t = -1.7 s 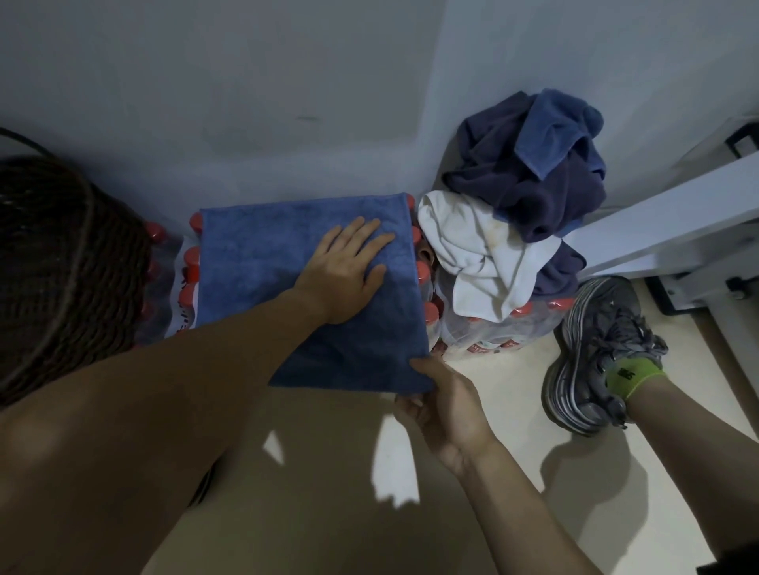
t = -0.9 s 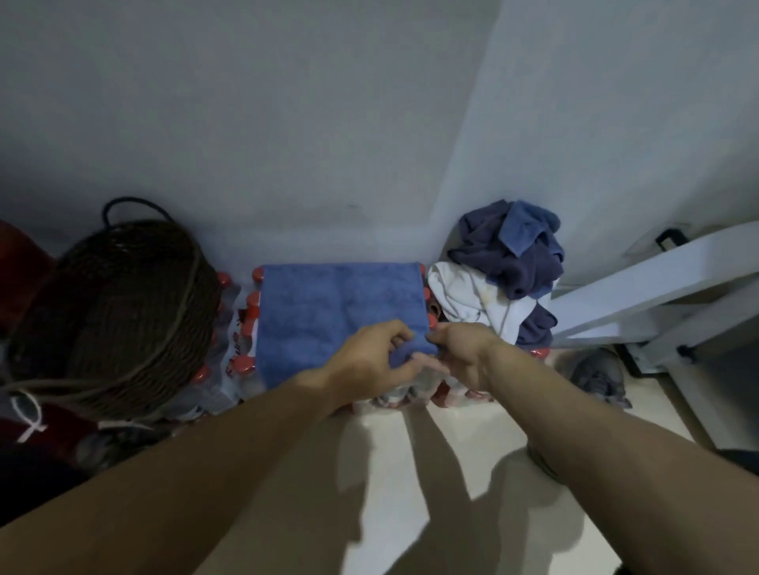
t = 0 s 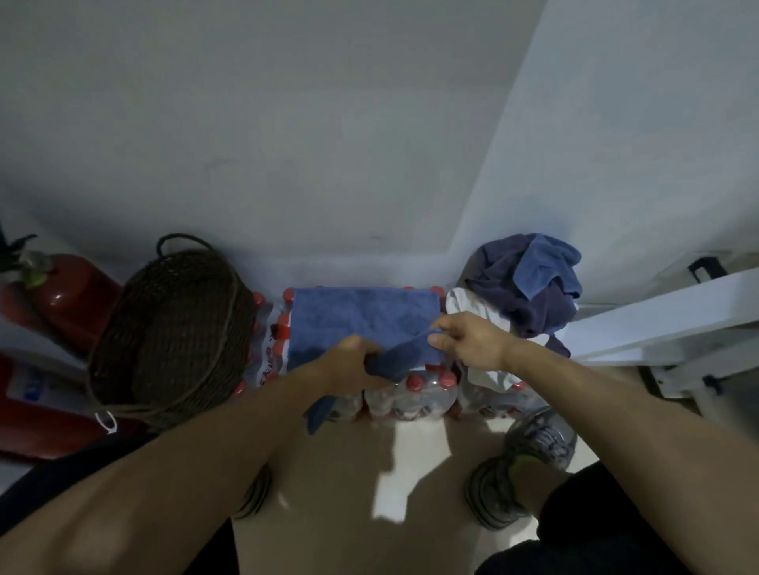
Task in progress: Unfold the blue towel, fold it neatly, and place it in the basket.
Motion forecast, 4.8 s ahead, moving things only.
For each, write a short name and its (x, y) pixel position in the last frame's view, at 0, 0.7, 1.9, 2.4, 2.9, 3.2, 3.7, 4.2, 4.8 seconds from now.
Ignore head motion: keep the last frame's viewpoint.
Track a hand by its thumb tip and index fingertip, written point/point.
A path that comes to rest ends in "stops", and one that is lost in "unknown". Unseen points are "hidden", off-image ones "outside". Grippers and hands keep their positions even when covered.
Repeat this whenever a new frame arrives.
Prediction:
blue towel: (362, 332) (368, 355) (361, 342) (369, 361) (364, 352) (363, 348) (366, 343) (362, 345) (363, 358)
left hand: (390, 375)/(384, 370) (285, 395)/(284, 395) (282, 378)/(293, 370) (281, 364)/(285, 376) (285, 324)/(287, 327) (284, 313)/(287, 323) (292, 343)/(279, 349) (297, 359)/(291, 374) (333, 366)/(328, 344)
right hand: (431, 338)/(448, 352) (473, 378)/(486, 386) (459, 383)/(467, 388) (461, 380)/(472, 383) (436, 310)/(435, 324) (443, 310)/(440, 323) (433, 337)/(452, 335) (430, 374)/(439, 376) (427, 346)/(444, 376)

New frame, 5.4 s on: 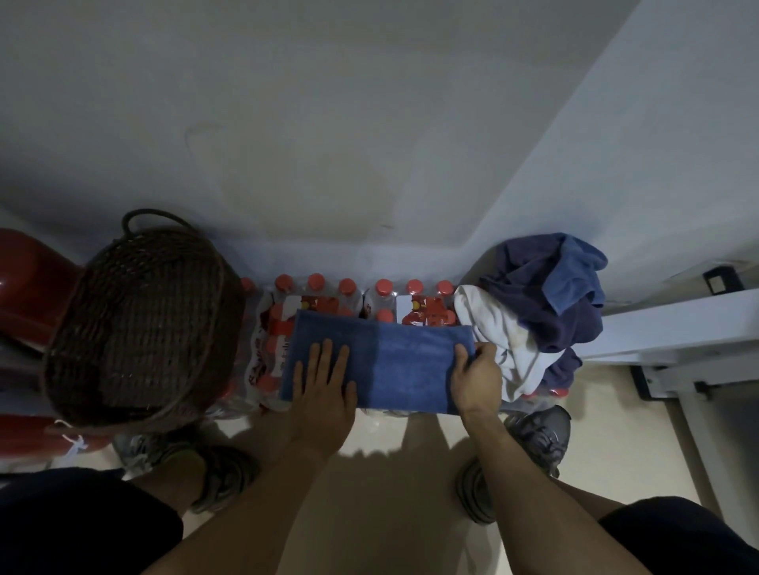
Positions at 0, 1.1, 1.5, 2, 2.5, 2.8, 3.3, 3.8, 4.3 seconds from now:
blue towel: (379, 364) (335, 350) (338, 358) (404, 401) (434, 410) (429, 370) (423, 368) (424, 362) (428, 371)
left hand: (351, 379)/(341, 355) (307, 362)/(298, 371) (323, 377)/(311, 381) (404, 381)/(415, 369) (400, 363)/(411, 357) (392, 318)/(391, 328) (409, 421)/(403, 379) (404, 384)/(402, 383) (406, 360)/(399, 352)
right hand: (462, 344)/(469, 355) (324, 356)/(318, 338) (345, 359)/(343, 328) (413, 418)/(410, 348) (462, 387)/(459, 391) (478, 341)/(475, 338) (439, 421)/(441, 378) (454, 403)/(449, 378) (453, 371)/(459, 367)

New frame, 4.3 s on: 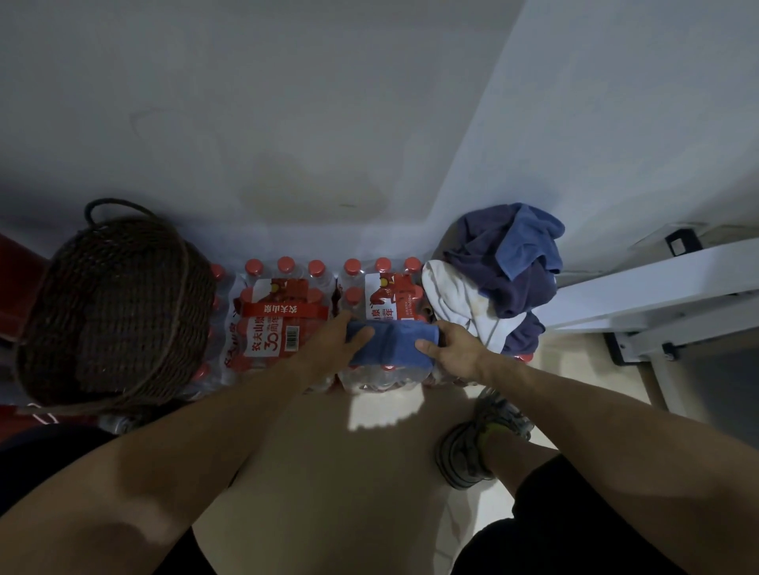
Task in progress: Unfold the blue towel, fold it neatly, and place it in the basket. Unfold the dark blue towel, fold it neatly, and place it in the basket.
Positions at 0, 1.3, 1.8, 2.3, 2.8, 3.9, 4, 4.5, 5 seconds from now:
blue towel: (393, 343) (401, 330) (335, 341) (107, 311) (101, 353) stops
second blue towel: (529, 239) (529, 239) (529, 239) (529, 239) (529, 239) (529, 239) (529, 239) (529, 239) (547, 234)
left hand: (370, 333)/(364, 326) (393, 318)/(370, 317) (329, 322)/(337, 292) (89, 298)/(91, 274) (79, 341)/(80, 324) (83, 353)/(88, 336) (103, 326)/(102, 315) (398, 306)/(396, 306) (498, 272)/(490, 232)
right hand: (416, 341)/(425, 338) (441, 336)/(443, 316) (326, 354)/(323, 310) (139, 306)/(163, 296) (125, 347)/(140, 328) (129, 338)/(134, 318) (177, 312)/(186, 302) (516, 269)/(528, 273) (533, 257)/(536, 263)

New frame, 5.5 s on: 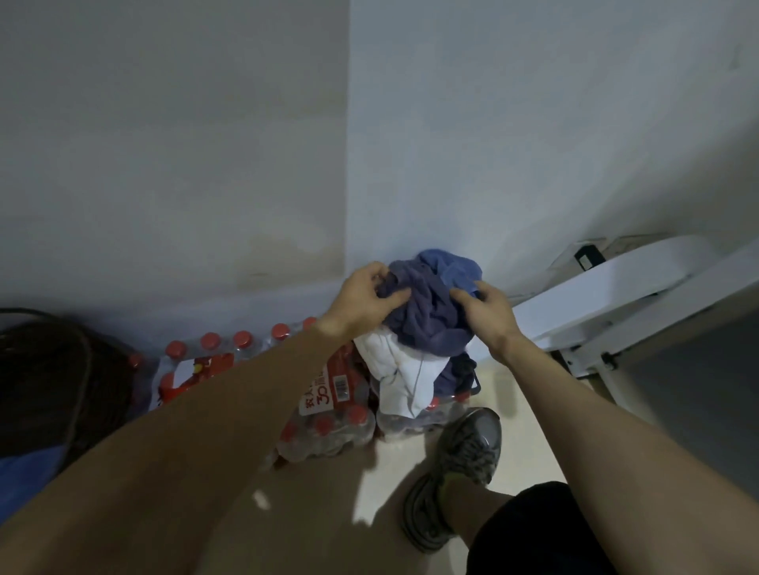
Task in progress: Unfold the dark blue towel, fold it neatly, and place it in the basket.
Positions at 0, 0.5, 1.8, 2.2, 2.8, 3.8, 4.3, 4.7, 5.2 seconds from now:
dark blue towel: (425, 308) (277, 296) (267, 362) (258, 347) (250, 360) (273, 343) (217, 380) (228, 373) (243, 382)
second blue towel: (455, 270) (421, 293) (339, 309) (177, 337) stops
left hand: (406, 291)/(394, 287) (268, 266)/(264, 256) (245, 335)/(241, 320) (181, 293)/(226, 308) (196, 345)/(195, 357) (137, 298)/(142, 313) (198, 331)/(205, 329) (146, 316)/(172, 317) (160, 346)/(166, 354)
right hand: (451, 290)/(453, 293) (405, 310)/(415, 316) (363, 281)/(366, 276) (215, 337)/(232, 318) (243, 335)/(281, 344) (340, 270)/(348, 267) (209, 359)/(229, 341) (213, 382)/(222, 374) (249, 387)/(278, 380)

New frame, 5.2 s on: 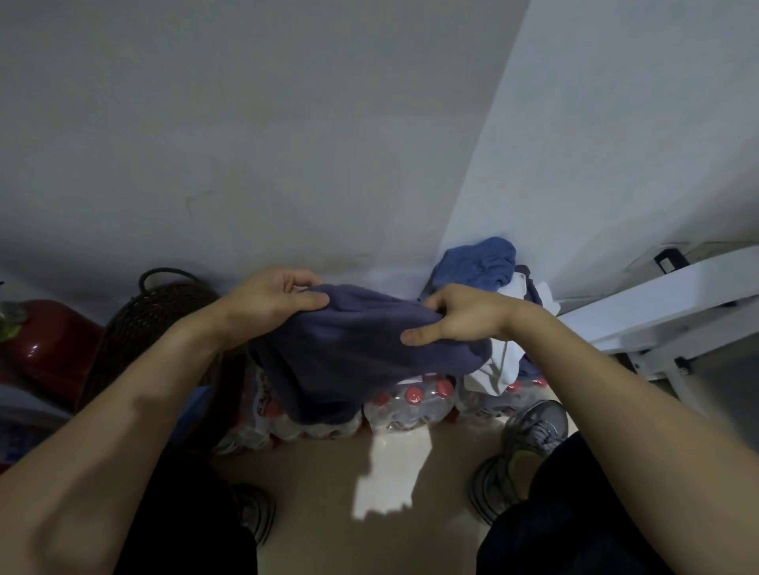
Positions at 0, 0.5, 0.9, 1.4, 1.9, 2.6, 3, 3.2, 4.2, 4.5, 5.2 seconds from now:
dark blue towel: (356, 346) (356, 333) (360, 333) (358, 331) (412, 320) (401, 327) (396, 323) (398, 313) (371, 346) (390, 329) (394, 360)
left hand: (328, 299)/(329, 307) (315, 299)/(300, 316) (310, 297)/(293, 312) (305, 290)/(287, 306) (331, 358)/(314, 361) (400, 313)/(396, 290) (339, 331)/(323, 339) (324, 306)/(330, 314) (365, 275)/(376, 275) (371, 340)/(368, 325) (342, 345)/(351, 347)
right hand: (400, 339)/(414, 339) (423, 285)/(432, 262) (442, 292)/(467, 289) (449, 272)/(450, 269) (520, 214)/(512, 221) (396, 297)/(411, 295) (442, 255)/(464, 270) (449, 254)/(469, 271) (364, 298)/(365, 281) (409, 245)/(415, 267) (433, 317)/(443, 311)

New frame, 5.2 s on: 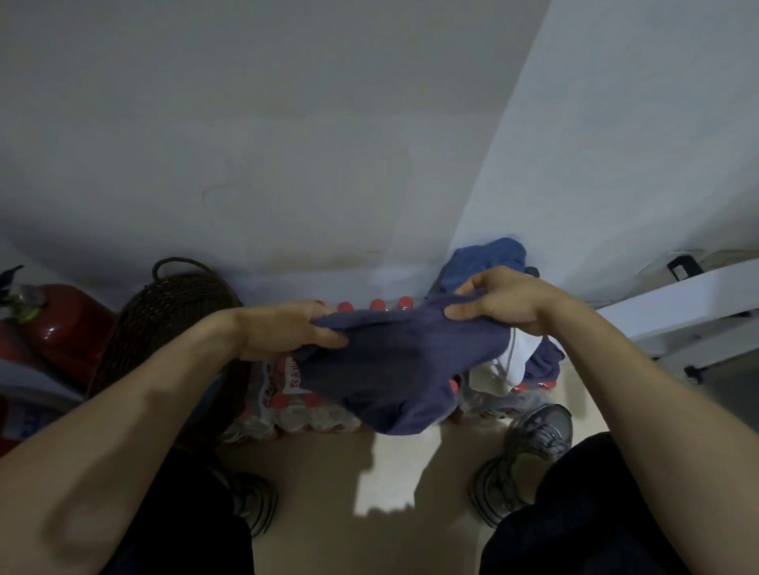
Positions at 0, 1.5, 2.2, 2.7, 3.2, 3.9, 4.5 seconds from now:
dark blue towel: (401, 356) (358, 371) (354, 365) (357, 372) (358, 380) (364, 366) (365, 363)
left hand: (350, 338)/(358, 342) (291, 316)/(295, 313) (291, 292)/(286, 292) (301, 396)/(273, 395) (296, 407)/(286, 411) (291, 344)/(288, 344) (300, 417)/(299, 421)
right hand: (441, 314)/(451, 309) (417, 316)/(418, 297) (430, 282)/(423, 276) (417, 385)/(440, 373) (421, 402)/(425, 408) (430, 354)/(447, 342) (377, 397)/(375, 388)

